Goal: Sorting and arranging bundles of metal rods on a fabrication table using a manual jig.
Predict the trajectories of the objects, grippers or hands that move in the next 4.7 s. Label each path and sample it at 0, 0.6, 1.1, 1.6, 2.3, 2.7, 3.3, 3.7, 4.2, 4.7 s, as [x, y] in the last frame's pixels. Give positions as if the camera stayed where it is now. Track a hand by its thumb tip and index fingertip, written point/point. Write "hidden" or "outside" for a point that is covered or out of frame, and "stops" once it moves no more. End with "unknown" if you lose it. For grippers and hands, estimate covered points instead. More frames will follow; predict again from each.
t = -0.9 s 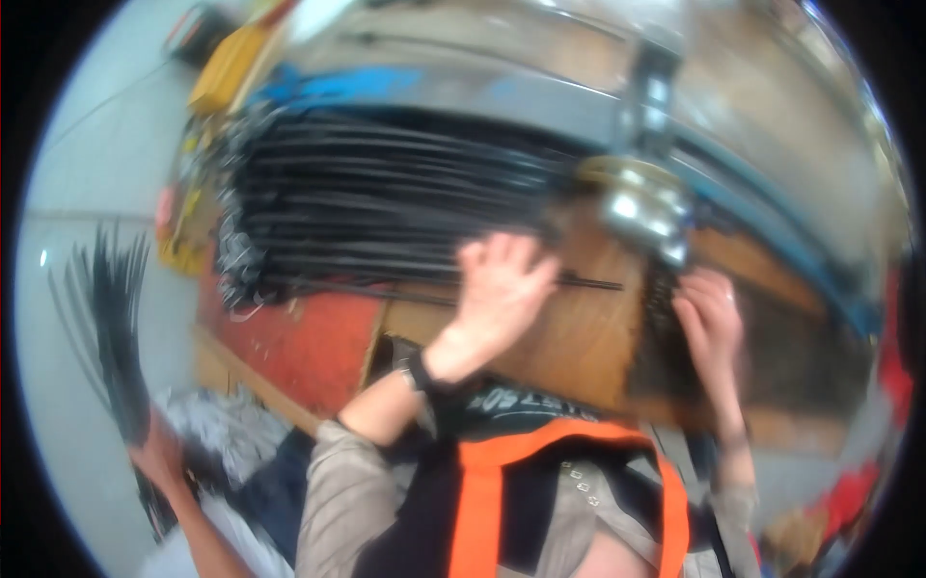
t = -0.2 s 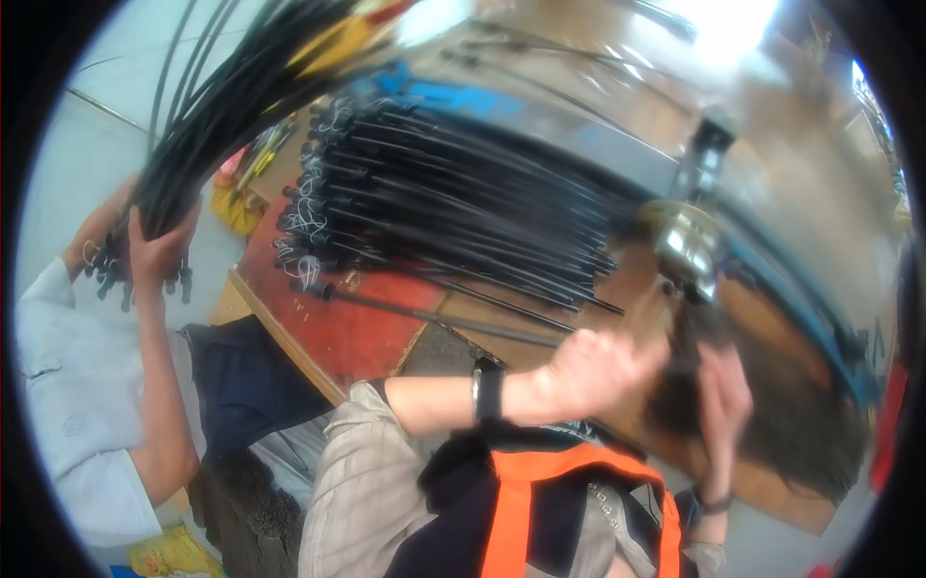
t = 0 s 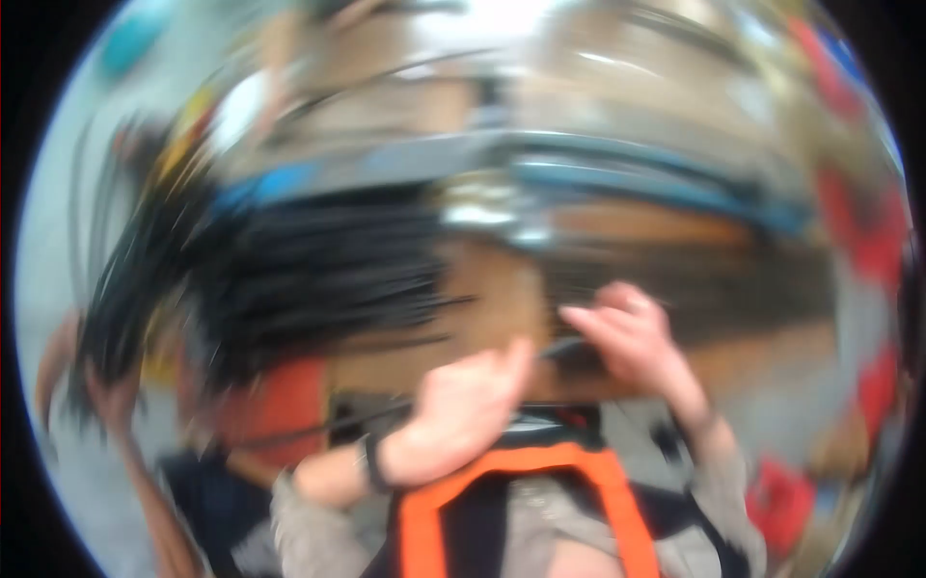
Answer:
black cable rod with end fitting: [383, 415] [431, 361] [374, 325] [581, 156] [648, 167] [714, 126] [439, 144] [405, 104] [353, 51] [298, 0]
long thin coil spring: hidden hidden [692, 311] [707, 233] hidden hidden [723, 230] [688, 189] [631, 107] [469, 99]
left hand: [513, 372]/[518, 346] [527, 377]/[532, 368] [539, 335]/[560, 313] [610, 184]/[660, 179] [526, 229]/[532, 227] [485, 280]/[505, 264] [536, 179]/[589, 164] [439, 105]/[484, 83] outside [288, 26]/outside
right hand: [598, 341]/[571, 310] [582, 360]/[572, 313] [615, 310]/[615, 270] [725, 248]/[742, 228] [780, 290]/[788, 275] [701, 211]/[721, 185] [660, 216]/[657, 194] [682, 201]/[681, 179] [604, 151]/[597, 145] [464, 132]/[471, 129]

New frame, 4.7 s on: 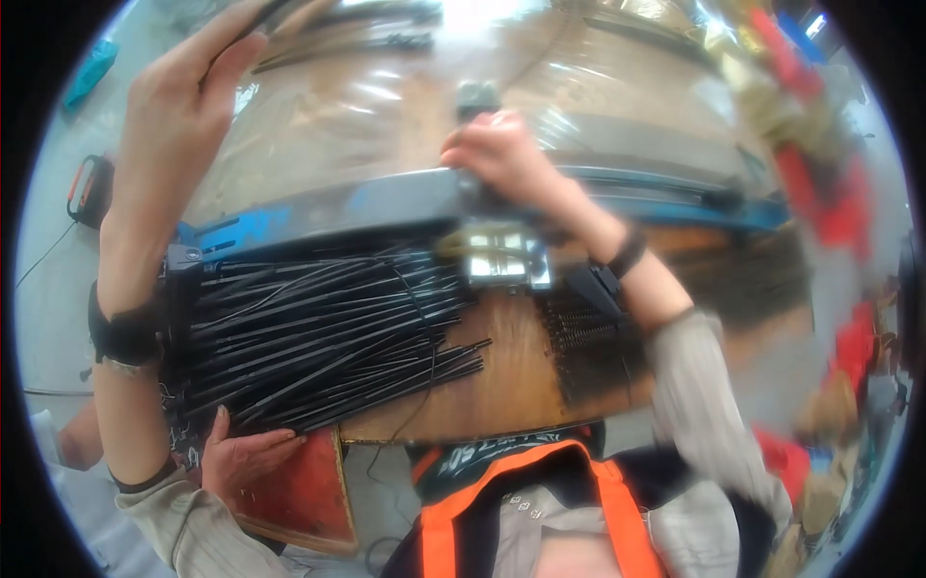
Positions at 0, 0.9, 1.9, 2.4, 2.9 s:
black cable rod with end fitting: [268, 14] [325, 174] [331, 193] [349, 189] [358, 121]
long thin coil spring: [463, 130] [577, 176] [570, 179] [608, 176] [503, 150]
left hand: [256, 49]/outside [443, 169]/[449, 166] [444, 175]/[435, 178] [442, 176]/[435, 179] [392, 126]/[398, 102]
right hand: [445, 159]/[452, 155] [700, 185]/[701, 182] [629, 224]/[624, 206] [578, 255]/[573, 233] [568, 307]/[569, 285]

